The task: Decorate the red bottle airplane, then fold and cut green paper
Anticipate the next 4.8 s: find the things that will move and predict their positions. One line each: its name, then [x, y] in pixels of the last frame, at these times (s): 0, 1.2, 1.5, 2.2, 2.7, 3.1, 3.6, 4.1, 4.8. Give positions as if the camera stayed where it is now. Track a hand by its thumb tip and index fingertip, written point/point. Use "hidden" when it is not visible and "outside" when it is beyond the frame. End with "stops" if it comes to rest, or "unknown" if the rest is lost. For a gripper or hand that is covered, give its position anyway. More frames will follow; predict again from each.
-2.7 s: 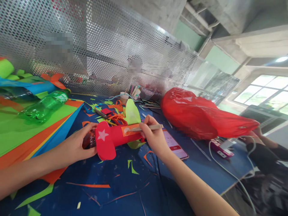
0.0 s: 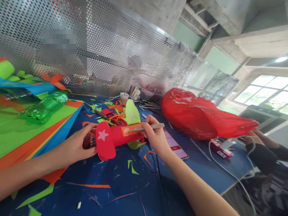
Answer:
left hand: [100, 144]/[104, 129] [98, 142]/[99, 126] [97, 142]/[99, 126] [100, 142]/[102, 129] stops

